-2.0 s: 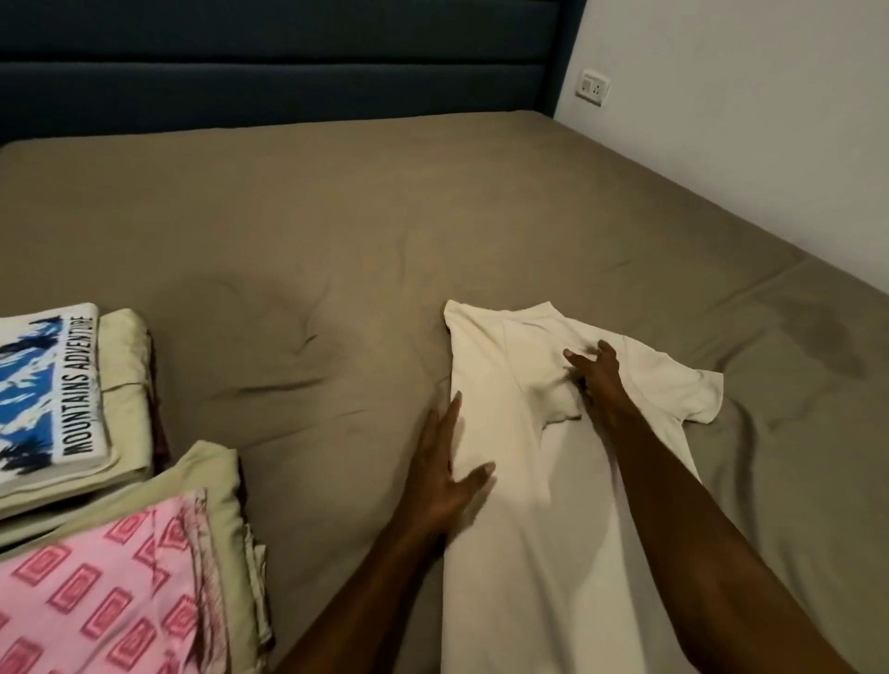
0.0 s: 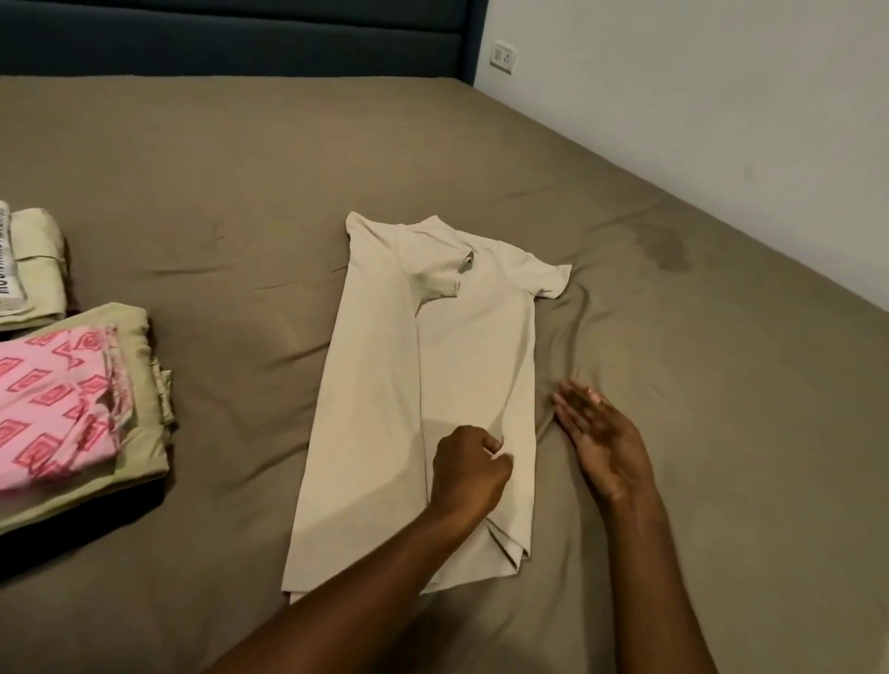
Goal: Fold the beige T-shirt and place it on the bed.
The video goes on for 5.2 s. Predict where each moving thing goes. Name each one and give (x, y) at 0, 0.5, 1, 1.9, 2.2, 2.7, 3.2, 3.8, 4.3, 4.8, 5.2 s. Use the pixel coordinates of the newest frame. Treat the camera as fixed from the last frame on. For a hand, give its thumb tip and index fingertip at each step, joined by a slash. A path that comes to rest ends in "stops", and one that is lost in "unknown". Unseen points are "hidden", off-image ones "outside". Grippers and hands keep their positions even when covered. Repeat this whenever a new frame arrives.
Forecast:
beige T-shirt: (424, 403) (434, 403) (413, 399) (396, 403) (395, 399) (399, 391) (402, 392) (396, 314) (385, 358) (352, 463) (351, 456)
left hand: (513, 454)/(500, 449) (519, 476)/(494, 464) (434, 470)/(411, 494) (295, 526)/(323, 485) (309, 506)/(325, 495) (327, 538)/(356, 488) (297, 539)/(354, 484) (343, 311)/(355, 335) (308, 422)/(307, 442) (246, 561)/(238, 592) (238, 502)/(231, 516)

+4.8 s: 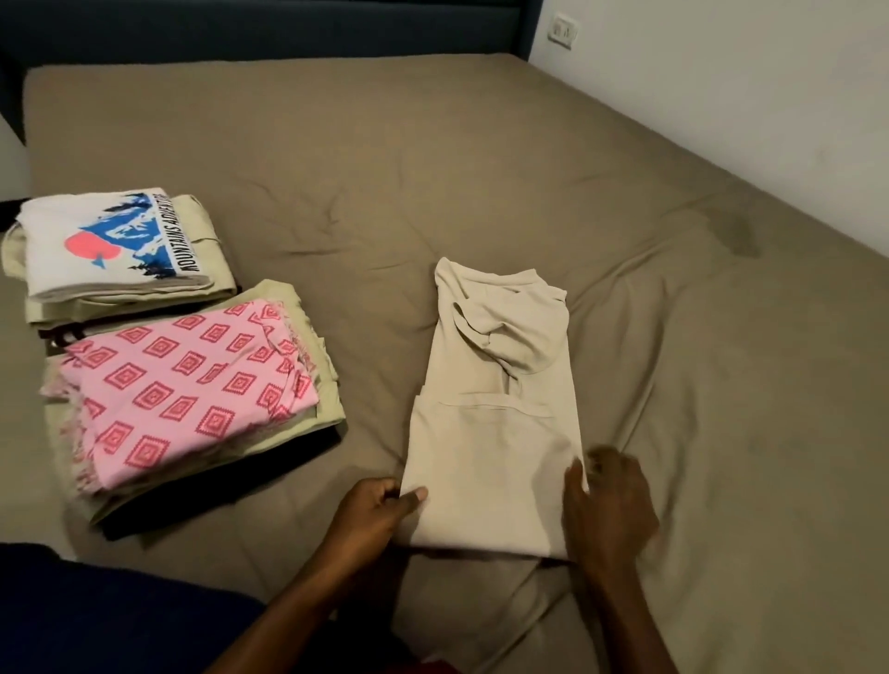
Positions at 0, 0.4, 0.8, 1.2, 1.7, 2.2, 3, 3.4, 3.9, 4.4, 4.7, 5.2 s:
beige T-shirt: (497, 417) (488, 412) (488, 413) (490, 419) (499, 421) (529, 314) (496, 345) (483, 417) (482, 426) (505, 370) (497, 375) (478, 398)
left hand: (423, 488)/(419, 512) (409, 444)/(402, 455) (411, 451)/(402, 460) (390, 471)/(391, 439) (404, 497)/(435, 462) (460, 276)/(471, 290) (432, 326)/(425, 351) (415, 401)/(397, 418) (375, 469)/(414, 410) (415, 360)/(417, 344) (424, 309)/(432, 343) (437, 420)/(397, 377)
right hand: (584, 466)/(589, 464) (485, 338)/(498, 347) (483, 352)/(493, 365) (496, 362)/(488, 345) (569, 506)/(564, 464) (595, 297)/(591, 312) (559, 357)/(567, 349) (556, 430)/(567, 409) (574, 470)/(558, 426) (564, 364)/(549, 351) (543, 343)/(537, 373) (529, 440)/(554, 386)

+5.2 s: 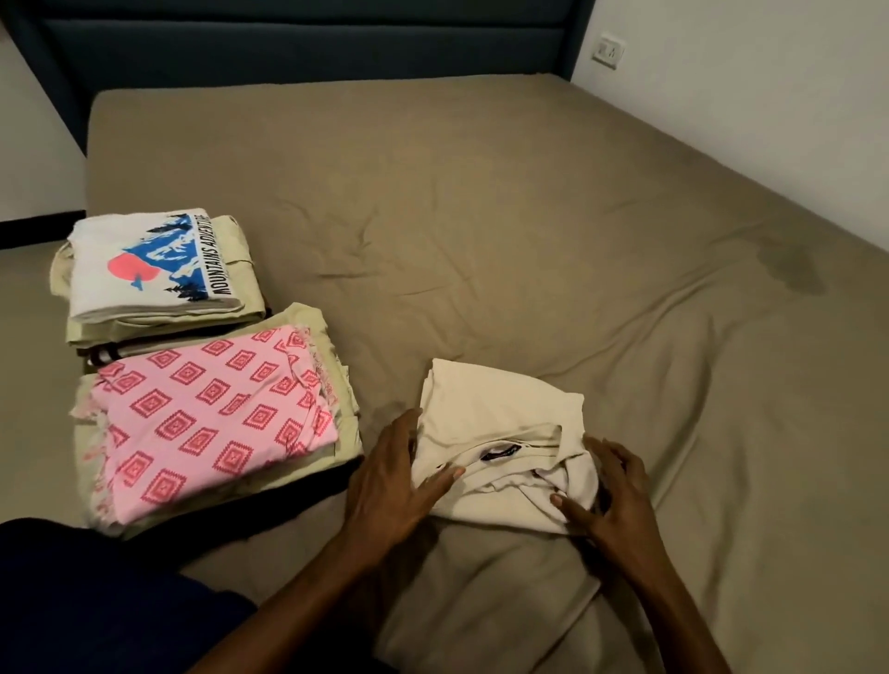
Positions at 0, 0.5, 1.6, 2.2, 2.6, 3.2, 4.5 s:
beige T-shirt: (503, 445) (504, 448) (508, 452) (492, 426) (478, 370) (183, 245) (138, 261)
left hand: (458, 468)/(418, 417) (414, 487)/(405, 465) (450, 508)/(447, 497) (440, 421)/(441, 422) (414, 350)/(412, 329) (88, 221)/(100, 207) (60, 222)/(35, 216)
right hand: (557, 494)/(586, 436) (601, 521)/(602, 517) (498, 392)/(508, 389) (532, 396)/(525, 386) (524, 345)/(513, 322) (250, 225)/(254, 205) (187, 234)/(215, 227)

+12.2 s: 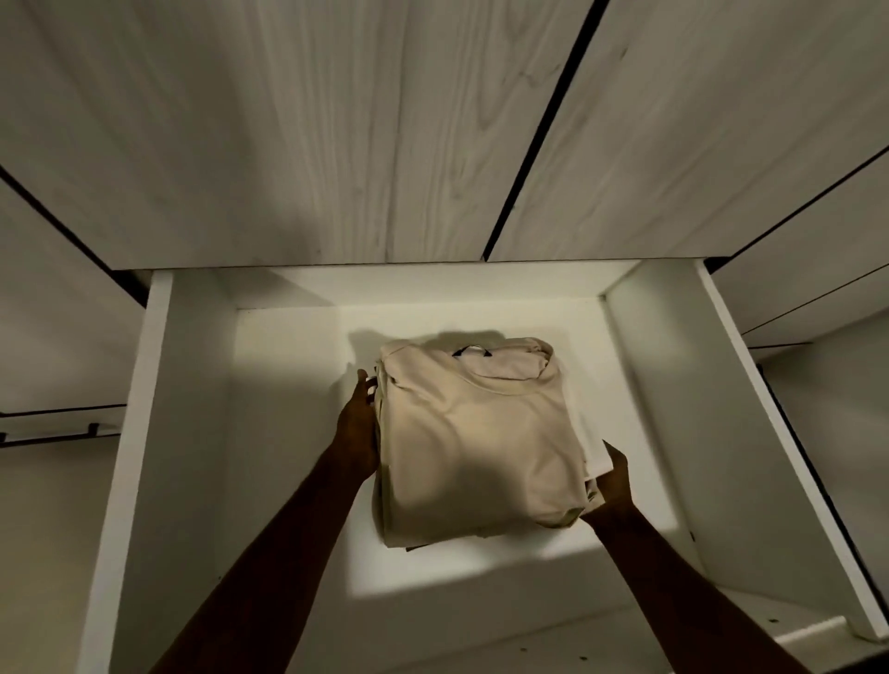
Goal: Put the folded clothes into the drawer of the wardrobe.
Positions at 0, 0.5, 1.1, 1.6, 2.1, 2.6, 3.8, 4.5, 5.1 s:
beige T-shirt: (479, 438) (479, 438) (463, 450) (477, 466) (477, 466) (477, 466) hidden hidden hidden
stack of folded clothes with mountain-print shirt: (479, 523) (477, 524) (458, 529) (473, 539) (473, 539) (473, 539) hidden hidden hidden
white wardrobe drawer with black handle: (451, 486) (451, 486) (451, 486) (451, 486) (490, 515) (495, 515) (460, 326) (460, 307) (460, 308)
left hand: (367, 368)/(395, 376) (407, 411)/(400, 365) (426, 480)/(379, 393) outside/(410, 652) outside outside (430, 416)/(366, 313) (416, 361)/(366, 271) (477, 336)/(473, 291)
right hand: (578, 445)/(567, 443) (566, 417)/(564, 388) (561, 435)/(563, 401) outside/(600, 673) outside outside (478, 379)/(505, 301) (479, 360)/(498, 280) (551, 385)/(592, 299)

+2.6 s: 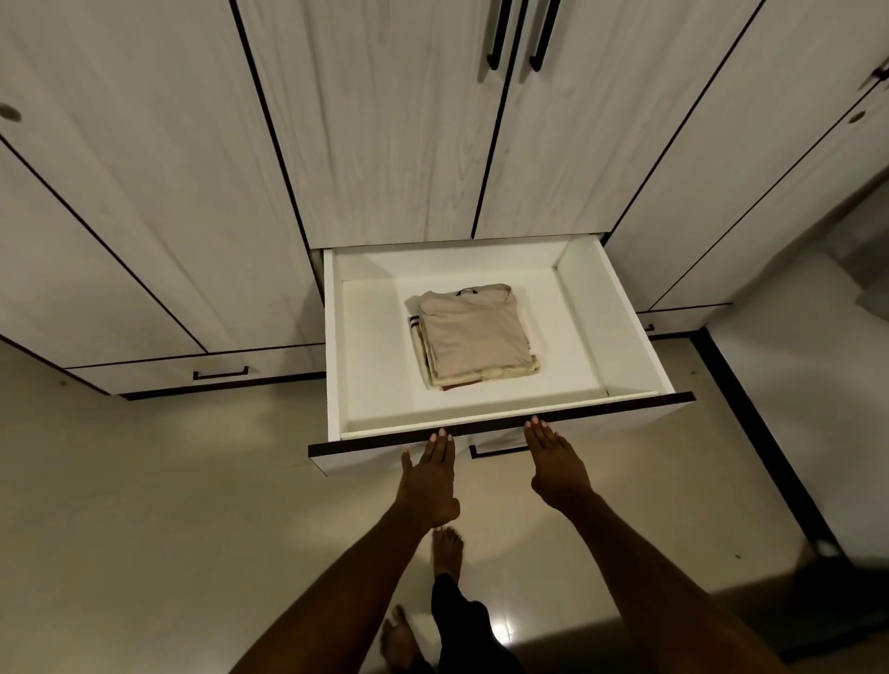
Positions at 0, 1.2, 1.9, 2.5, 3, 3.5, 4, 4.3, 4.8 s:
white wardrobe drawer with black handle: (486, 368) (464, 281) (463, 269) (463, 267) (463, 267) (463, 267) hidden hidden hidden
left hand: (453, 500)/(447, 436) (449, 304)/(418, 261) (441, 285)/(416, 244) (464, 256)/(462, 240) (555, 263)/(571, 239) (700, 492)/(736, 476) outside outside outside
right hand: (543, 468)/(536, 418) (471, 292)/(482, 255) (472, 285)/(479, 247) (496, 276)/(514, 243) (604, 296)/(653, 274) (769, 591)/(851, 624) outside outside outside

